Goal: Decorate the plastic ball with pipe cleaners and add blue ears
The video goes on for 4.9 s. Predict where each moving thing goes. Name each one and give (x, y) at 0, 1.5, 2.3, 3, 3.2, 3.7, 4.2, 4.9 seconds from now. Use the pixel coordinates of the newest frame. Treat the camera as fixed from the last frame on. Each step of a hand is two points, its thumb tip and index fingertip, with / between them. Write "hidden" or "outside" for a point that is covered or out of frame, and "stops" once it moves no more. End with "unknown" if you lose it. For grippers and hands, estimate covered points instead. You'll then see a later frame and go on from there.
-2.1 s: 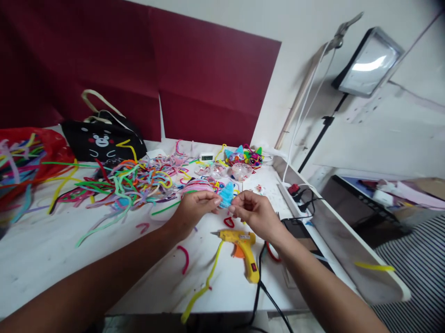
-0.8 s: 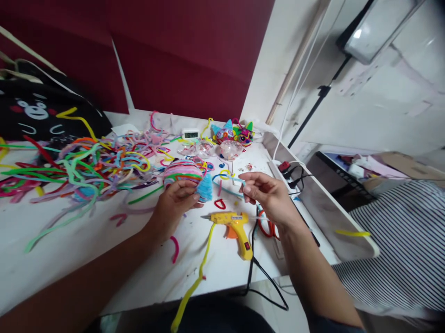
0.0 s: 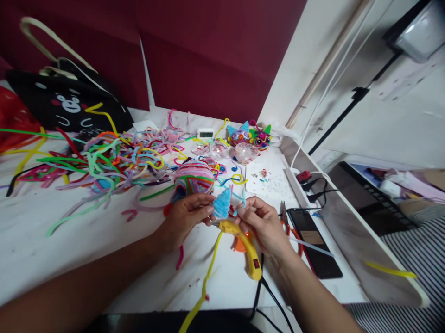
left hand: (216, 209)/(216, 201) (223, 219)/(222, 211) (222, 219)/(220, 216) (221, 221)/(221, 217) (222, 222)/(220, 217) (223, 222)/(222, 218) (221, 217)/(222, 212) (225, 224)/(227, 212)
right hand: (238, 210)/(242, 211) (223, 219)/(230, 224) (228, 223)/(224, 225) (228, 227)/(226, 220) (233, 228)/(223, 220) (233, 224)/(228, 225) (232, 220)/(229, 222) (232, 219)/(229, 221)

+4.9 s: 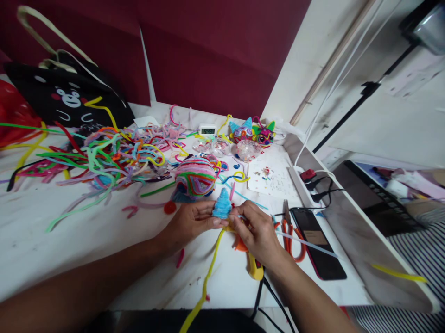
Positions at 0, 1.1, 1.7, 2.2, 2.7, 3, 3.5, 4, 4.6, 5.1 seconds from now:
left hand: (226, 223)/(229, 210) (221, 213)/(225, 207) (222, 217)/(227, 212) (223, 221)/(226, 220) (221, 217)/(225, 210) (222, 215)/(224, 207) (221, 214)/(213, 204) (222, 215)/(217, 206) (225, 218)/(224, 217) (220, 211)/(221, 216)

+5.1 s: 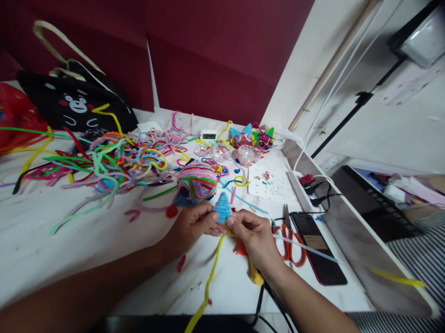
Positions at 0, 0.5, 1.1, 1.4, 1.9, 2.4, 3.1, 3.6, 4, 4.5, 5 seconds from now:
blue pipe cleaner ear: (222, 208) (222, 208) (223, 208) (225, 209) (227, 211) (232, 216) (232, 217) (231, 219) (230, 220) stops
left hand: (222, 214)/(223, 219) (222, 213)/(221, 220) (221, 214)/(221, 220) (220, 218)/(225, 220) (221, 221)/(225, 221) (223, 224)/(222, 222) (223, 224)/(220, 226) (223, 226)/(220, 228) (222, 227)/(220, 228) (222, 228)/(220, 231) (219, 231)/(218, 233)
right hand: (228, 219)/(225, 220) (230, 218)/(227, 221) (232, 216)/(230, 222) (233, 216)/(231, 225) (230, 221)/(228, 218) (229, 221)/(232, 229) (227, 221)/(230, 229) (225, 224)/(233, 233) (225, 225)/(229, 231) (227, 226)/(231, 234) (225, 230)/(229, 236)

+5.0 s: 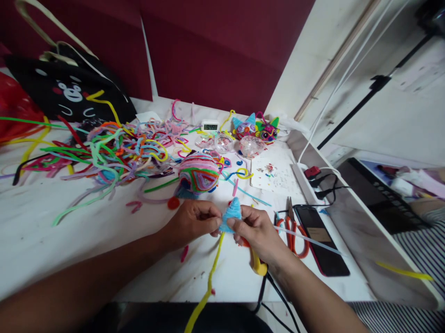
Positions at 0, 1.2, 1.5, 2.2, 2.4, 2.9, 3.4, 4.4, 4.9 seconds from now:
blue pipe cleaner ear: (232, 215) (232, 216) (230, 215) (226, 211) (227, 209) (230, 202) (228, 206) (255, 174) (248, 181)
left hand: (221, 223)/(220, 225) (226, 220)/(222, 228) (223, 213)/(220, 224) (224, 211)/(220, 221) (224, 209)/(221, 220) (219, 202)/(221, 204) (224, 212)/(223, 214) (199, 192)/(192, 153) (200, 189)/(193, 152)
right hand: (227, 222)/(231, 229) (228, 223)/(231, 229) (237, 209)/(236, 219) (236, 213)/(233, 215) (232, 217)/(234, 220) (239, 209)/(238, 216) (229, 218)/(233, 220) (252, 180)/(264, 187) (256, 185)/(257, 182)

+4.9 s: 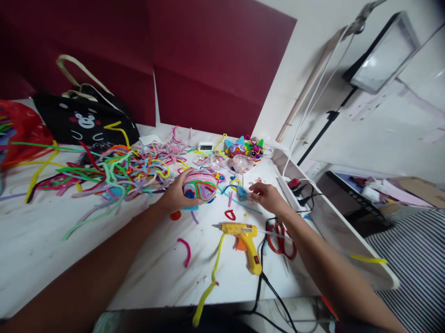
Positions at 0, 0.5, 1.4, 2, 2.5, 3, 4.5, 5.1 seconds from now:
blue pipe cleaner ear: (191, 208) (191, 208) (191, 208) hidden hidden (186, 204) (183, 170) (183, 176)
ball wrapped in colorful pipe cleaners: (200, 186) (194, 181) (181, 169) (207, 190) (216, 194) (208, 199) stops
yellow hot glue gun: (245, 239) (245, 238) (246, 221) (240, 230) (238, 233) (238, 235) (233, 249) (233, 249)
right hand: (248, 196)/(249, 194) (252, 248)/(253, 246) (252, 230)/(256, 236) (245, 242)/(248, 246) (242, 247)/(245, 246) (244, 248)/(246, 244) (193, 192)/(192, 180) (197, 190)/(199, 197)

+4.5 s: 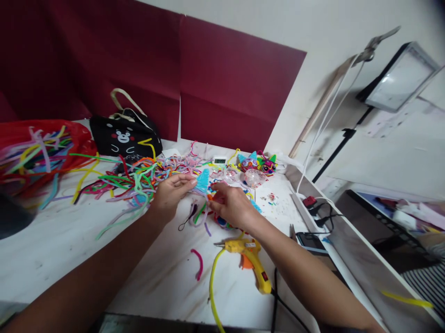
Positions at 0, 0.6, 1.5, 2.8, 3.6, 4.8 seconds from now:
blue pipe cleaner ear: (202, 181) (202, 187) (203, 197) (204, 192) (196, 178) (222, 200)
left hand: (199, 183)/(193, 180) (203, 191)/(197, 191) (209, 198)/(206, 201) (216, 203)/(212, 201) (209, 185)/(204, 185) (216, 211)/(215, 202)
right hand: (210, 202)/(210, 191) (213, 200)/(215, 207) (216, 206)/(214, 207) (209, 225)/(210, 233) (205, 225)/(206, 230) (225, 207)/(229, 214)

